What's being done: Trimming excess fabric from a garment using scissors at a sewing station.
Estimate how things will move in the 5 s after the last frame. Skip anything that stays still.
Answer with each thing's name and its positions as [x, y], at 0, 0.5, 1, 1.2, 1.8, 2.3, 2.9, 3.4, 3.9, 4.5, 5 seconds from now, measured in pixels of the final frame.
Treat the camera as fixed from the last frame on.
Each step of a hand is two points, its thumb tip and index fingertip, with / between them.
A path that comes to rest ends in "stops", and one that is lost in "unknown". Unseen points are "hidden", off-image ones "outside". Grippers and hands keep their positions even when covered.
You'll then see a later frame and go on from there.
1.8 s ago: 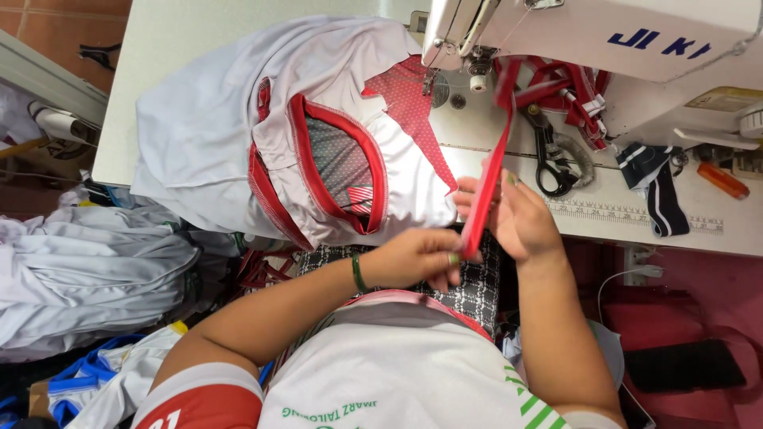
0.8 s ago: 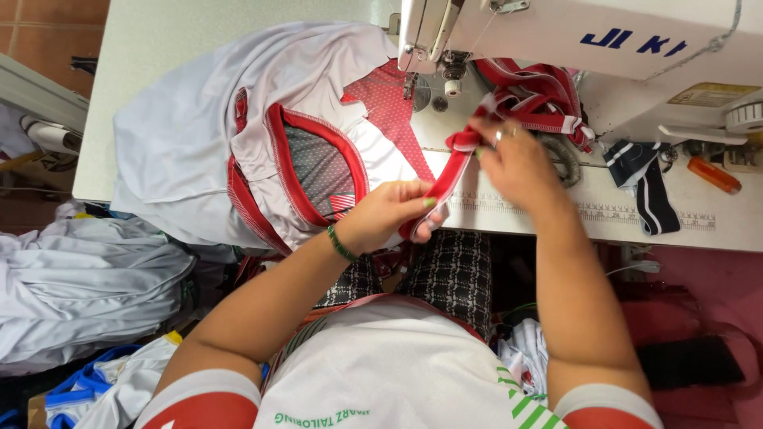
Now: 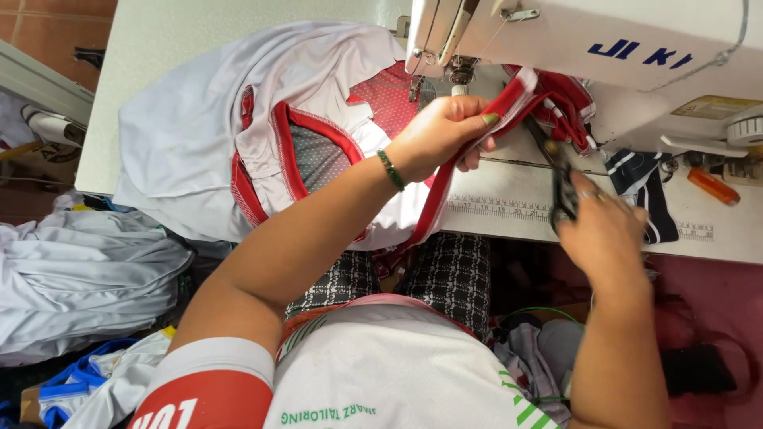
red trim strip: [444, 179] [395, 188] [397, 218] [407, 220] [426, 240] [395, 211] [358, 176] [394, 124] [383, 139] [385, 141] [361, 166]
black scissors: [556, 173] [489, 271] [451, 251] [457, 255] [473, 270] [530, 220] [517, 90] [534, 118] stops
left hand: [488, 121]/[501, 121] [403, 171]/[393, 188] [403, 192]/[388, 208] [414, 199]/[391, 210] [441, 220]/[425, 229] [448, 212]/[453, 201] [389, 125]/[392, 117] [397, 118]/[402, 108] [382, 117]/[396, 107] [381, 126]/[400, 121] [389, 126]/[401, 118]
right hand: [566, 220]/[573, 186] [518, 341]/[498, 275] [455, 319]/[459, 252] [457, 326]/[467, 261] [468, 341]/[483, 277] [523, 277]/[541, 223] [503, 135]/[499, 116] [414, 108]/[410, 102] [415, 118]/[422, 119] [420, 116]/[425, 115] [398, 125]/[402, 104]

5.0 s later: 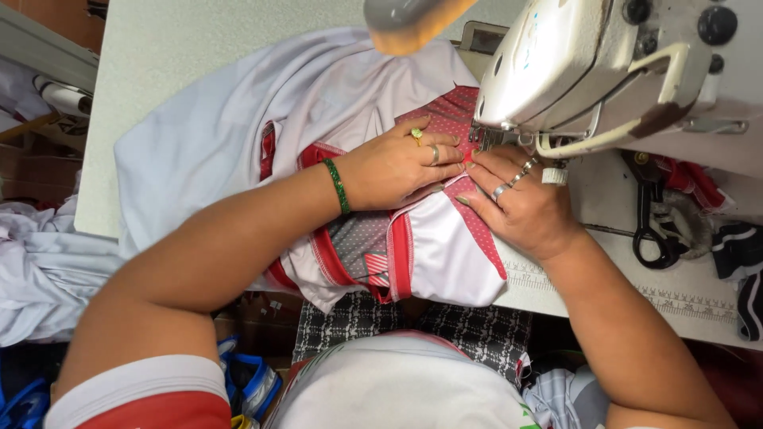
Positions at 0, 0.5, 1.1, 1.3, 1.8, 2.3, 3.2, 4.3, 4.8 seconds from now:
white and red jersey: [310, 161] [307, 161] [307, 159] [306, 158] [307, 158] [308, 150] [316, 156] [315, 138] [319, 125]
red trim strip: [403, 232] [404, 224] [405, 221] [404, 224] [406, 218] [410, 202] [411, 202] [389, 192] [424, 245]
left hand: [441, 181]/[457, 170] [443, 171]/[459, 158] [442, 171]/[458, 159] [440, 172]/[457, 161] [443, 170]/[456, 159] [453, 156]/[463, 138] [444, 148]/[462, 143] [397, 160]/[399, 146] [448, 217]/[443, 207]
right hand: [455, 192]/[464, 165] [463, 179]/[465, 144] [466, 182]/[473, 134] [464, 178]/[483, 133] [472, 186]/[476, 146] [491, 166]/[520, 108] [471, 182]/[510, 121] [470, 184]/[478, 151] [465, 187]/[463, 163]

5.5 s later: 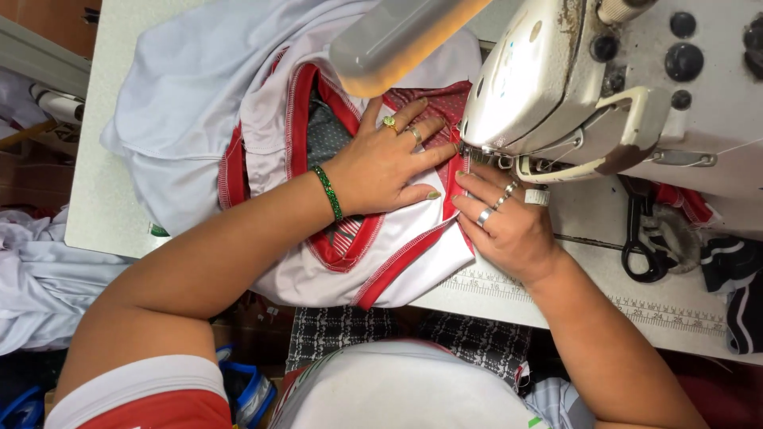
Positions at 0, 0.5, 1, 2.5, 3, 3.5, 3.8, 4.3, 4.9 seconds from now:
white and red jersey: [304, 149] [296, 134] [282, 184] [298, 167] [292, 155] [297, 119] [292, 122] [303, 223] [300, 192]
red trim strip: [435, 232] [430, 226] [501, 259] [452, 238] [451, 228] [456, 218] [450, 234] [505, 278] [452, 253]
left hand: [437, 190]/[453, 144] [427, 166]/[455, 126] [421, 337]/[432, 327] [449, 242]/[449, 180] [445, 227]/[451, 159] [451, 158]/[458, 87] [361, 121]/[353, 101] [433, 396]/[428, 386] [417, 227]/[412, 212]
right hand: [459, 207]/[455, 201] [453, 197]/[448, 189] [481, 227]/[481, 214] [457, 293]/[447, 288] [457, 287]/[446, 279] [457, 230]/[450, 218] [457, 209]/[447, 199] [481, 246]/[481, 231] [457, 280]/[445, 268]

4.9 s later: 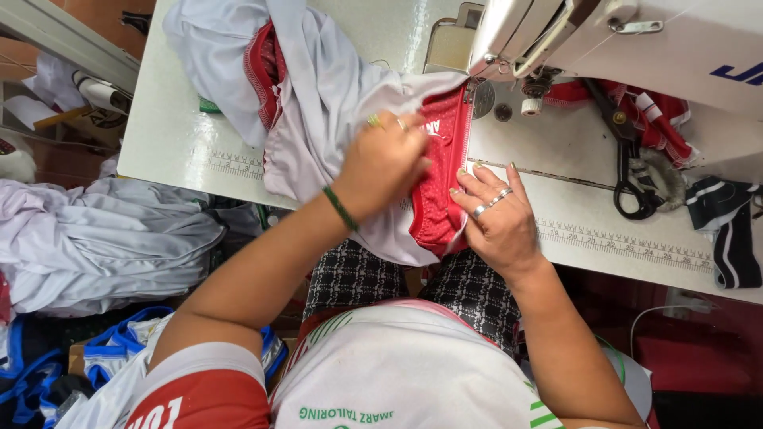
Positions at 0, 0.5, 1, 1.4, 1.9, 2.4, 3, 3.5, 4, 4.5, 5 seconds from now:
white and red jersey: [328, 119] [330, 123] [328, 111] [332, 101] [326, 77] [311, 79] [330, 135] [326, 122] [325, 109] [326, 96] [322, 98]
red trim strip: [459, 179] [460, 178] [458, 171] [455, 156] [457, 165] [452, 170] [488, 204] [461, 179] [458, 171] [463, 166] [512, 159]
left hand: [428, 156]/[424, 142] [441, 235]/[444, 215] [448, 173]/[459, 127] [452, 143]/[462, 92] [458, 89]/[456, 47] [376, 168]/[382, 161] [455, 225]/[458, 184] [446, 146]/[439, 135] [451, 158]/[460, 118] [458, 122]/[460, 81] [457, 205]/[462, 158]
right hand: [463, 203]/[452, 192] [467, 207]/[453, 198] [448, 226]/[447, 211] [449, 201]/[446, 191] [464, 150]/[456, 141] [455, 152]/[456, 131] [465, 187]/[466, 174] [449, 202]/[451, 190] [446, 203]/[446, 186] [472, 160]/[454, 147] [493, 124]/[481, 121]

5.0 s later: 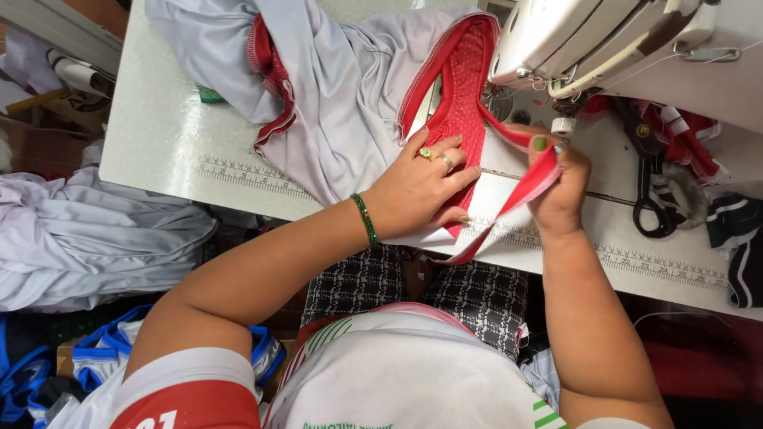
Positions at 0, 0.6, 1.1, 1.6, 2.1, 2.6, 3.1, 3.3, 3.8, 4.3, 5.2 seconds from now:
white and red jersey: [328, 101] [330, 95] [331, 75] [310, 73] [324, 101] [331, 143] [320, 133] [317, 126] [317, 118] [323, 98] [341, 127]
red trim strip: [534, 176] [488, 194] [488, 188] [486, 191] [485, 184] [478, 184] [474, 180] [472, 177] [474, 170] [473, 164] [491, 173]
left hand: [470, 220]/[478, 170] [459, 174]/[470, 142] [459, 147]/[478, 106] [376, 127]/[358, 105] [424, 261]/[417, 260] [458, 290]/[456, 283] [466, 166]/[468, 130] [466, 174]/[474, 122] [462, 177]/[479, 114] [466, 116]/[480, 53] [432, 263]/[438, 263]
right hand: [515, 139]/[501, 133] [469, 188]/[469, 168] [472, 168]/[475, 154] [469, 167]/[477, 149] [471, 169]/[474, 148] [481, 206]/[472, 195] [468, 216]/[468, 206] [468, 218]/[468, 207] [467, 226]/[466, 217] [474, 178]/[473, 162] [484, 158]/[484, 131]

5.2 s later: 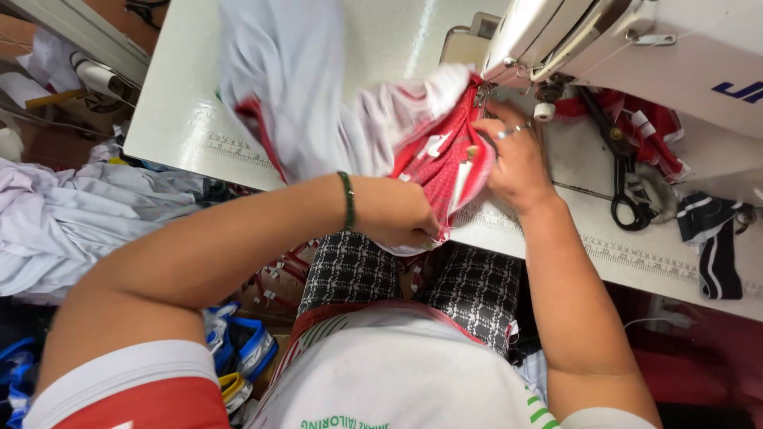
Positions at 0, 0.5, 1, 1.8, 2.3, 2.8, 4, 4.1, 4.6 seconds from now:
white and red jersey: [346, 125] [354, 140] [337, 138] [327, 127] [327, 127] [327, 127] [327, 127] [327, 127] [337, 135]
red trim strip: [480, 167] [506, 198] [455, 190] stops
black smartphone: hidden hidden outside [736, 427] outside outside [760, 193] [751, 189] [741, 184]
left hand: [426, 237]/[431, 239] [461, 224]/[466, 186] [455, 207]/[467, 192] [449, 203]/[463, 186] [431, 191]/[441, 176] [438, 191]/[447, 178] [413, 185]/[417, 169] [413, 185]/[417, 169] [435, 195]/[449, 191]
right hand: [474, 149]/[475, 125] [491, 178]/[484, 168] [688, 346]/[708, 340] [672, 399]/outside [672, 405]/outside [681, 409]/outside [661, 194]/outside [655, 187]/outside [491, 207]/[507, 191]

